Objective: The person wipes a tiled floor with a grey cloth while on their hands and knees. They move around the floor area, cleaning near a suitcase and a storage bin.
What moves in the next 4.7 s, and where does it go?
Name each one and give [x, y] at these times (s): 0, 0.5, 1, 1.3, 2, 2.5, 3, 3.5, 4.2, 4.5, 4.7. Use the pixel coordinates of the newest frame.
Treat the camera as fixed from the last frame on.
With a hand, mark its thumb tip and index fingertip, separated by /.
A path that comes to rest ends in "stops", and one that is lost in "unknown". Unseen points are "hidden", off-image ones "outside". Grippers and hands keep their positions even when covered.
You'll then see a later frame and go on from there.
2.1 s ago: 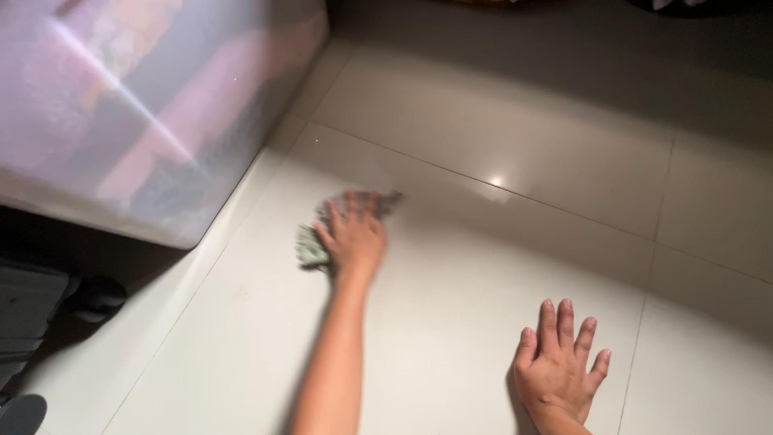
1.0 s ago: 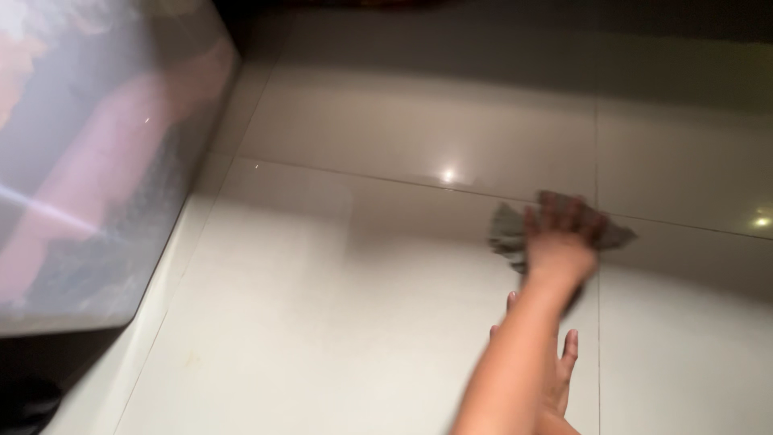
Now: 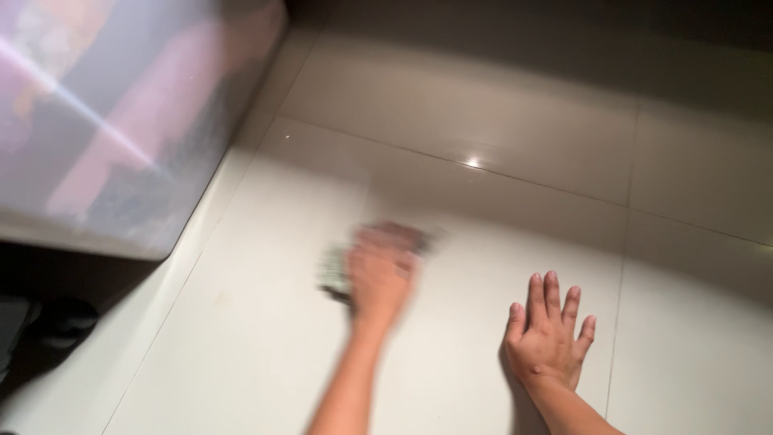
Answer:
grey cleaning cloth: [372, 259] [411, 307] [267, 342] [263, 344] [263, 343] [268, 350] [224, 344] [361, 340] [274, 333] stops
left hand: [409, 259]/[399, 231] [455, 322]/[456, 289] [309, 326]/[296, 294] [306, 330]/[293, 296] [304, 332]/[291, 297] [318, 336]/[307, 298] [259, 333]/[266, 310] [405, 351]/[403, 322] [325, 320]/[291, 294] [323, 327]/[290, 294] [319, 336]/[289, 299]
right hand: [517, 311]/[539, 277] [518, 312]/[540, 280] [528, 311]/[549, 279] [471, 348]/[502, 320] [441, 363]/[466, 332] [422, 369]/[452, 331] [426, 359]/[457, 321] [426, 361]/[455, 323] [425, 357]/[453, 319] [424, 364]/[455, 327] [422, 365]/[455, 329]

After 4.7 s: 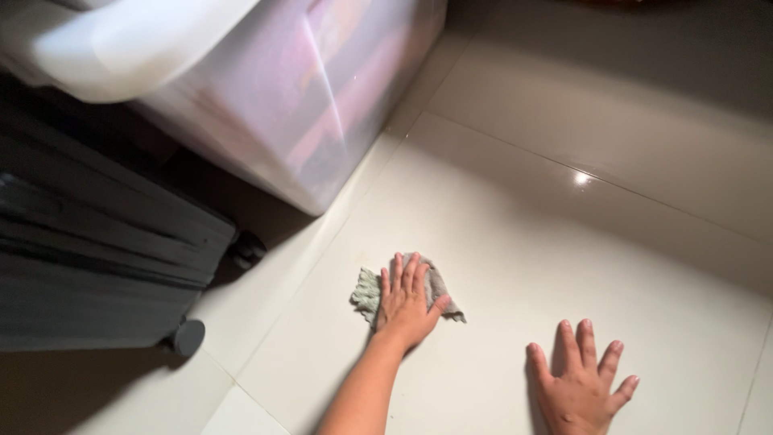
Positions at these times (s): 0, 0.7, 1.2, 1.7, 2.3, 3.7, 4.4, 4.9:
grey cleaning cloth: [403, 292] [318, 269] [390, 339] [394, 306] [375, 311] [425, 349] [307, 288] [404, 384]
left hand: [444, 299]/[421, 263] [348, 252]/[320, 230] [406, 377]/[427, 337] [426, 324]/[429, 279] [401, 334]/[398, 291] [462, 387]/[468, 340] [337, 312]/[341, 270] [432, 433]/[443, 380]
right hand: [528, 350]/[565, 326] [546, 349]/[579, 330] [487, 372]/[565, 342] [480, 379]/[535, 360] [468, 387]/[532, 363] [482, 399]/[531, 370] outside/[516, 402] outside/[504, 415]

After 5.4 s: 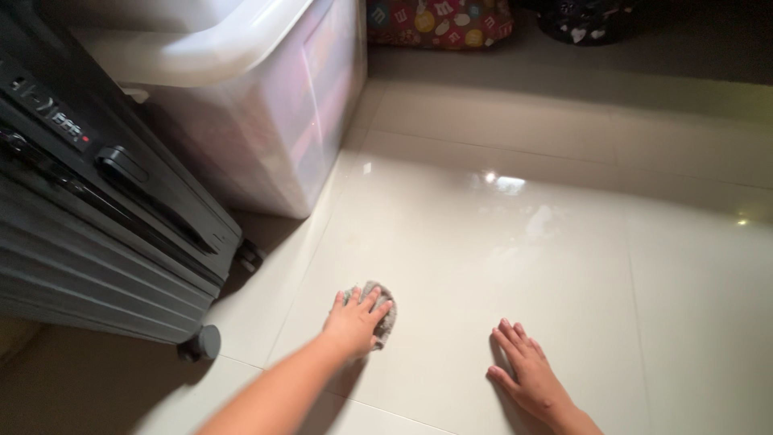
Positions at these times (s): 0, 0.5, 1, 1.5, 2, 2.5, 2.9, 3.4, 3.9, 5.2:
grey cleaning cloth: [367, 314] [354, 317] [490, 309] [549, 300] [547, 278] [638, 266] [487, 260] [542, 249] [643, 241] [517, 245]
left hand: [375, 343]/[388, 301] [398, 309]/[380, 284] [508, 335]/[518, 313] [582, 314]/[576, 293] [510, 312]/[485, 274] [513, 311]/[492, 275] [502, 296]/[482, 274] [517, 293]/[489, 276] [498, 282]/[478, 250] [501, 278]/[477, 245]
right hand: [485, 369]/[492, 327] [541, 337]/[568, 309] [571, 338]/[593, 317] [566, 337]/[590, 312] [528, 279]/[542, 263] [609, 254]/[652, 245] [475, 281]/[471, 256] [510, 252]/[515, 232] [614, 228]/[631, 213] [499, 261]/[500, 233]

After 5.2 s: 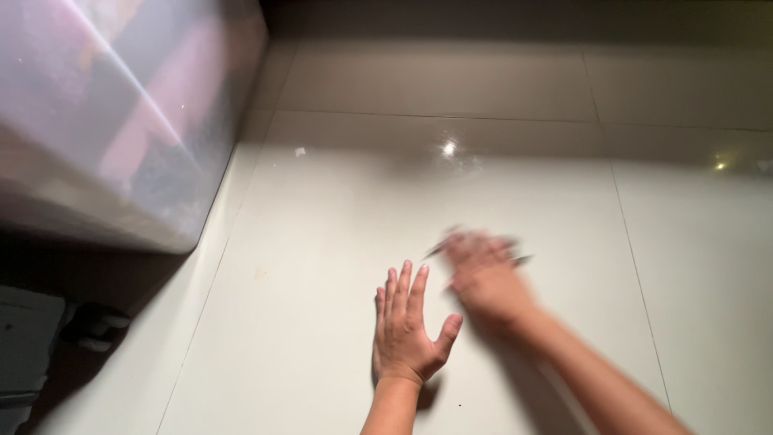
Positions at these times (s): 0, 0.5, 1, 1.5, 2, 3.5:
grey cleaning cloth: [478, 254] [430, 278] [652, 295] [476, 298] [614, 341] [448, 397]
left hand: [461, 315]/[424, 266] [452, 314]/[407, 262] [425, 316]/[371, 267] [446, 324]/[421, 277] [435, 366]/[417, 307] [395, 388]/[395, 375]
right hand: [456, 278]/[454, 238] [417, 295]/[422, 257] [602, 273]/[636, 251] [456, 317]/[443, 284] [570, 323]/[602, 292] [512, 408]/[520, 402]

